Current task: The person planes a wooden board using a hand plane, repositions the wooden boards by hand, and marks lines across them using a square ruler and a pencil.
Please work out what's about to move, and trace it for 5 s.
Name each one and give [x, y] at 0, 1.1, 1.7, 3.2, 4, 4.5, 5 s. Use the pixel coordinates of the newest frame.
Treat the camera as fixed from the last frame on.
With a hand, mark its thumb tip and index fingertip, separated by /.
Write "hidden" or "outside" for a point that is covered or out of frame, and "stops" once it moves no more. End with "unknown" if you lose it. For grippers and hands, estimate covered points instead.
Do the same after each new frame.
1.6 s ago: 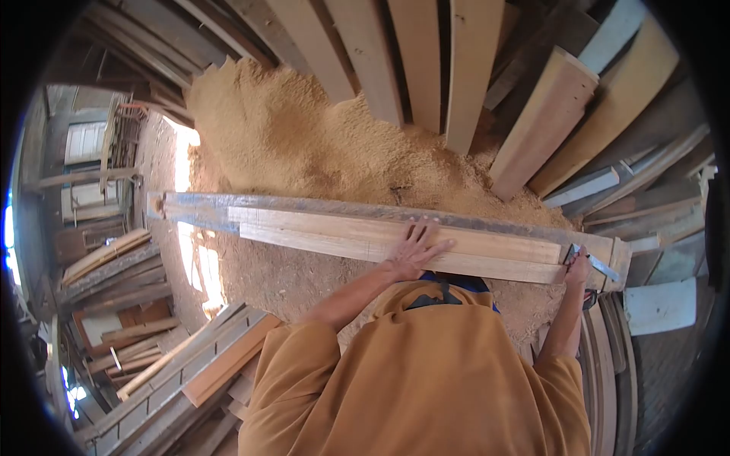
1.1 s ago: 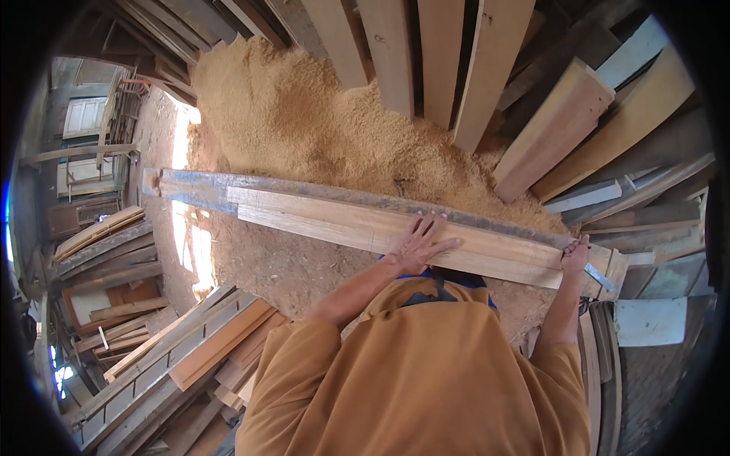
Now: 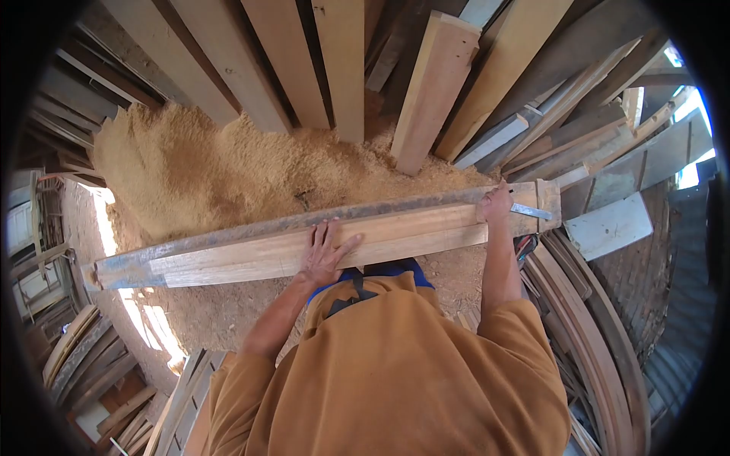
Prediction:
long light wooden board: [327, 234] [279, 246] [268, 249] [255, 249] [274, 247] [275, 248] [256, 249]
long pale wooden board: [331, 255] [286, 267] [274, 267] [262, 267] [280, 267] [280, 268] [264, 268]
metal square ruler: [524, 210] [503, 216] stops
dark pencil: [508, 190] [342, 232] [330, 234] [329, 236] [330, 235] [288, 241] [285, 238]
left hand: [338, 265]/[359, 236] [262, 274]/[252, 241] [250, 276]/[251, 249] [250, 285]/[249, 263] [254, 276]/[256, 258] [257, 279]/[255, 259] [180, 258]/[164, 247]
right hand: [499, 180]/[498, 189] [332, 271]/[328, 227] [330, 272]/[319, 230] [331, 271]/[321, 227] [330, 271]/[322, 229] [293, 275]/[289, 233] [286, 276]/[279, 232]

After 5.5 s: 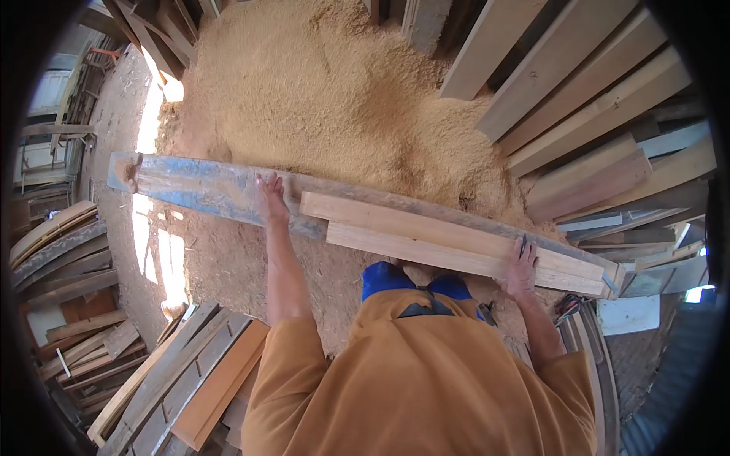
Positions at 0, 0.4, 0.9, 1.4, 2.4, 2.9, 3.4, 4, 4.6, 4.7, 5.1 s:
left hand: [260, 178]/[262, 173] [267, 171]/[269, 166] [273, 167]/[279, 161] [266, 167]/[267, 162] [265, 169]/[264, 164] [270, 165]/[271, 160] [293, 185]/[285, 184] [393, 226]/[388, 187] [467, 275]/[495, 258] stops

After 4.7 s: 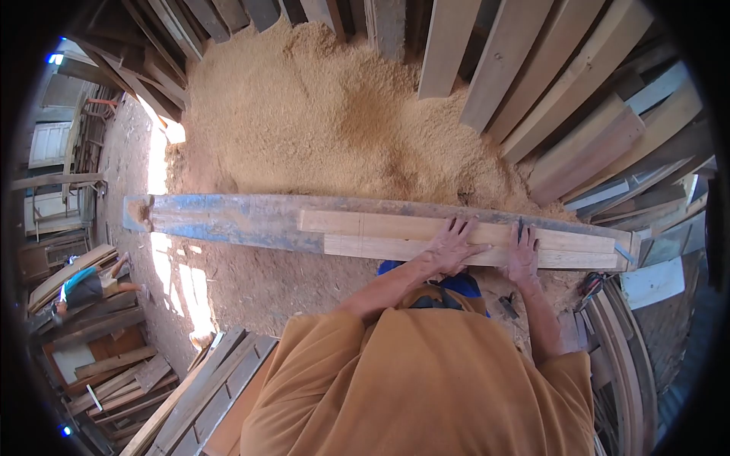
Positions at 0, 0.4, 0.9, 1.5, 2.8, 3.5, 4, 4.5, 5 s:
long light wooden board: [468, 230] [466, 231] [492, 233] [517, 236] [524, 236] [520, 236] [522, 235] [521, 234] [497, 233]
long pale wooden board: [470, 254] [469, 253] [488, 255] [516, 256] [524, 257] [521, 256] [523, 255] [521, 256] [498, 255]
dark pencil: [520, 230] [519, 230] [538, 264] [594, 246] [587, 234] stops
left hand: [464, 267]/[490, 246] [463, 267]/[490, 247] [463, 267]/[491, 241] [476, 266]/[493, 220] stops
right hand: [502, 268]/[519, 222] [499, 264]/[516, 221] [511, 277]/[537, 259] [573, 249]/[590, 239] [576, 241]/[584, 228] unknown

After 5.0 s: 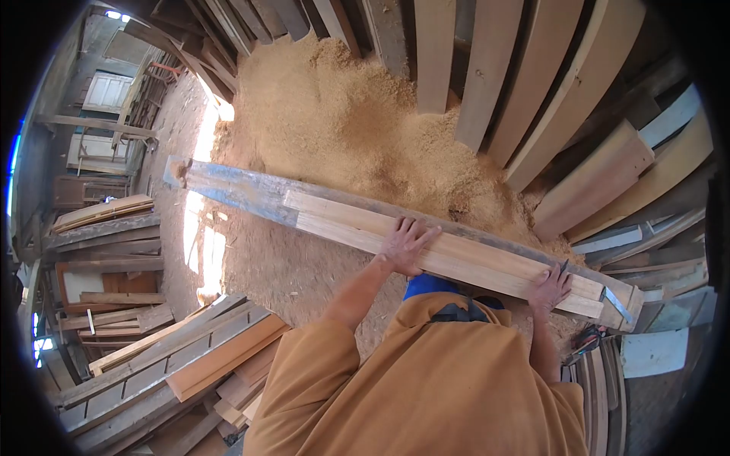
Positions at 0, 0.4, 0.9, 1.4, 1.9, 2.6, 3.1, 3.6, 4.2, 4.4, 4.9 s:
long light wooden board: [451, 244] [441, 243] [449, 244] [448, 244] [446, 243] [440, 241] [431, 238] [452, 244] [491, 258] [522, 264] [535, 270]
long pale wooden board: [447, 266] [439, 264] [444, 265] [444, 265] [442, 265] [437, 263] [429, 260] [447, 265] [486, 278] [515, 285] [530, 290]
dark pencil: [562, 270] [542, 266] [513, 262] [514, 263] [514, 263] [515, 263] [514, 262] [512, 264] [525, 272] [571, 298] [607, 322]
left hand: [421, 271]/[439, 227] [420, 267]/[442, 237] [418, 270]/[446, 257] [419, 271]/[446, 255] [420, 271]/[446, 255] [419, 272]/[446, 255] [419, 272]/[445, 254] [421, 272]/[447, 255] [456, 281]/[486, 253] [497, 293]/[529, 273] [515, 298]/[544, 287]
right hand: [547, 273]/[559, 263] [521, 268]/[539, 260] [493, 265]/[515, 255] [494, 265]/[516, 255] unknown

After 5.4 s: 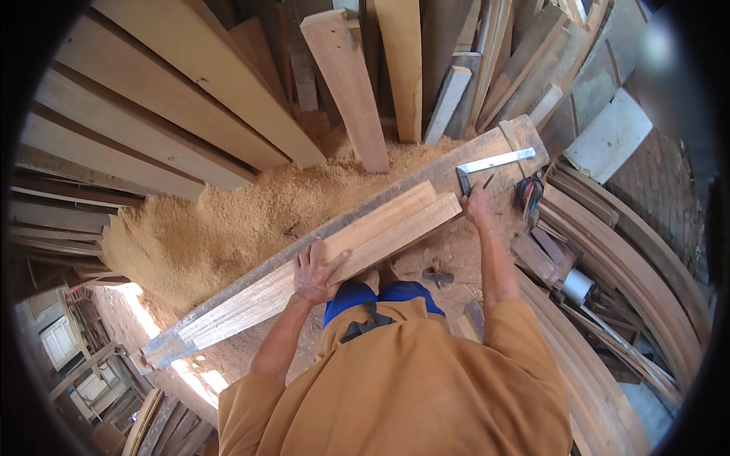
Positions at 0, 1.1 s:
long light wooden board: [325, 250] [289, 272]
long pale wooden board: [339, 269] [302, 288]
metal square ruler: [484, 164] [458, 173]

